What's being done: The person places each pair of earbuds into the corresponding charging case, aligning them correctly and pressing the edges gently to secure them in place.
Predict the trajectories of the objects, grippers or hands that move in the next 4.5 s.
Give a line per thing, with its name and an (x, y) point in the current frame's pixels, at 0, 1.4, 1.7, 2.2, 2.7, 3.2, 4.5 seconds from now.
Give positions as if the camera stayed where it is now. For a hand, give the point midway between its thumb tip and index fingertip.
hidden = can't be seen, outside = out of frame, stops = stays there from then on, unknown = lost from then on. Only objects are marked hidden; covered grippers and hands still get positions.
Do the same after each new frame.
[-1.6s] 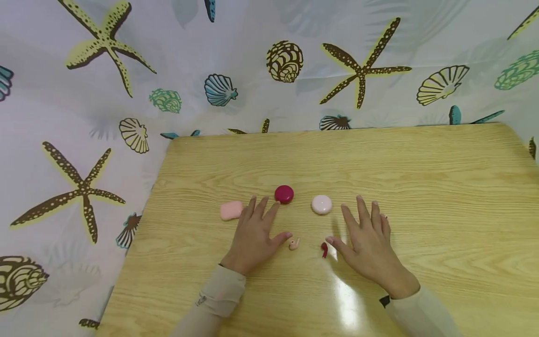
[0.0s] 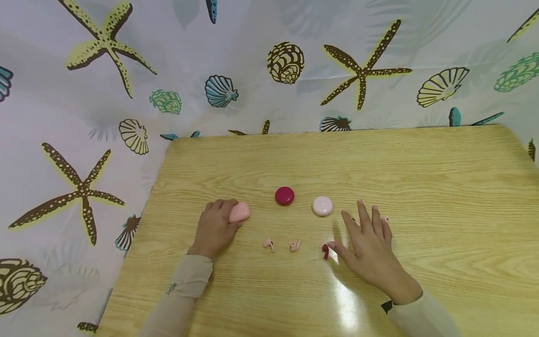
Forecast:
pink rectangular charging case: (239, 213) (307, 233) (316, 235) (321, 239) (319, 232) (316, 234) (312, 235)
left hand: (243, 210) (311, 227) (317, 227) (319, 230) (309, 228) (309, 233) (308, 237)
right hand: (334, 225) (315, 219) (318, 224) (324, 229) (319, 225) (317, 229) (313, 225)

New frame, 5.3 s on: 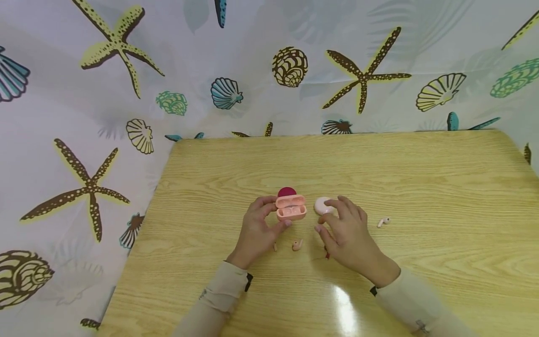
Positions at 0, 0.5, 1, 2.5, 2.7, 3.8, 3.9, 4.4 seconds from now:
pink rectangular charging case: (291, 208) (291, 208) (295, 209) (303, 211) (306, 211) stops
pink earbud: (297, 245) (297, 245) hidden (326, 213) (317, 212) stops
left hand: (291, 213) (290, 215) (293, 216) (300, 217) (303, 217) stops
right hand: (317, 226) (300, 241) (299, 244) (326, 213) (319, 211) (317, 214) stops

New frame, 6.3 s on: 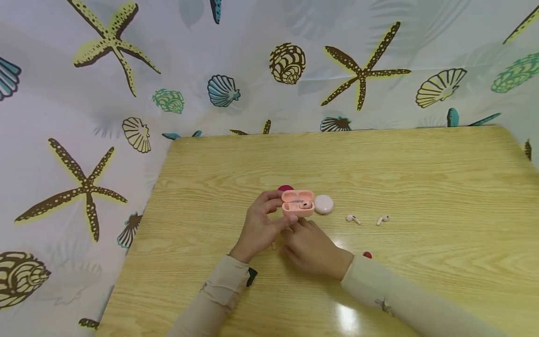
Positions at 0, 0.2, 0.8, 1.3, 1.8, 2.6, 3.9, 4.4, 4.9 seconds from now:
pink rectangular charging case: (298, 203) (298, 203) (298, 204) (298, 205) (300, 205) (298, 205) (308, 213) stops
pink earbud: (273, 246) hidden hidden hidden (282, 252) (279, 253) hidden hidden (302, 216)
left hand: (295, 209) (295, 209) (295, 210) (295, 211) (297, 211) (295, 212) (305, 219) stops

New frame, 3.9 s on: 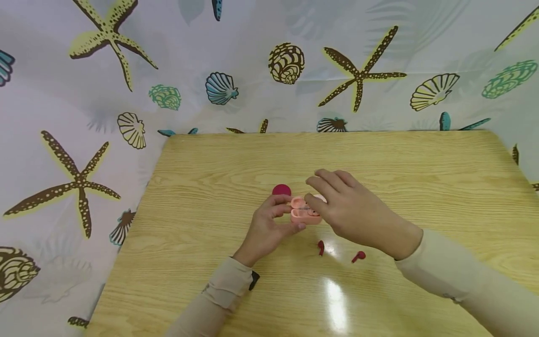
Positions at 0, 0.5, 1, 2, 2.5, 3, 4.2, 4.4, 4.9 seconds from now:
right hand: (317, 201) (309, 206) (309, 204) (306, 210) (305, 210) (304, 209) (311, 210) stops

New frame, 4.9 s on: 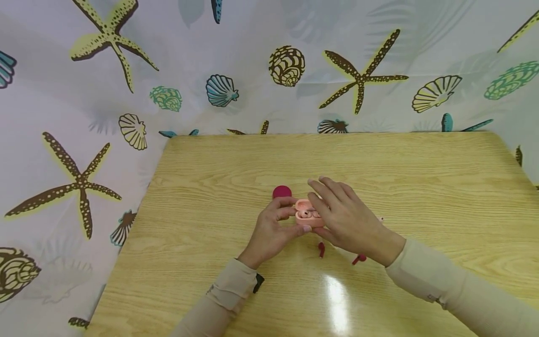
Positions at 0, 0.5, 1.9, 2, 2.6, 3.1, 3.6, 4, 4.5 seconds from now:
pink rectangular charging case: (309, 213) (305, 215) (308, 222) (307, 222) (294, 226) (273, 238) (265, 233) stops
left hand: (307, 221) (305, 218) (306, 218) (306, 218) (291, 226) (272, 236) (266, 231) (266, 230) (272, 224)
right hand: (311, 211) (308, 215) (312, 219) (311, 220) (331, 216) (359, 220) (362, 222) stops

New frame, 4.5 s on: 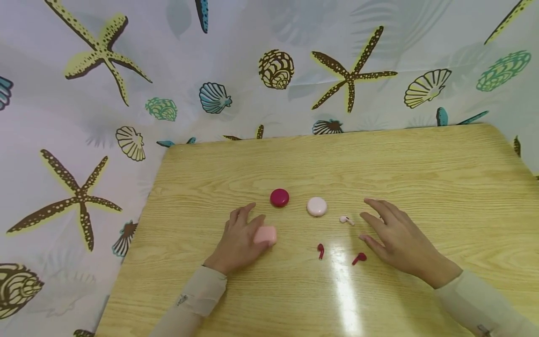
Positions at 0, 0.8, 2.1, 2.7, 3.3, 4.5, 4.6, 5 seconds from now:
round dark red charging case: (279, 198) (279, 198) (282, 198) (281, 200) (306, 211) (323, 231) stops
left hand: (270, 226) (279, 186) (281, 199) (280, 202) (304, 213) (321, 231) stops
right hand: (359, 222) (362, 226) (363, 229) (361, 229) (343, 216) (322, 227) stops

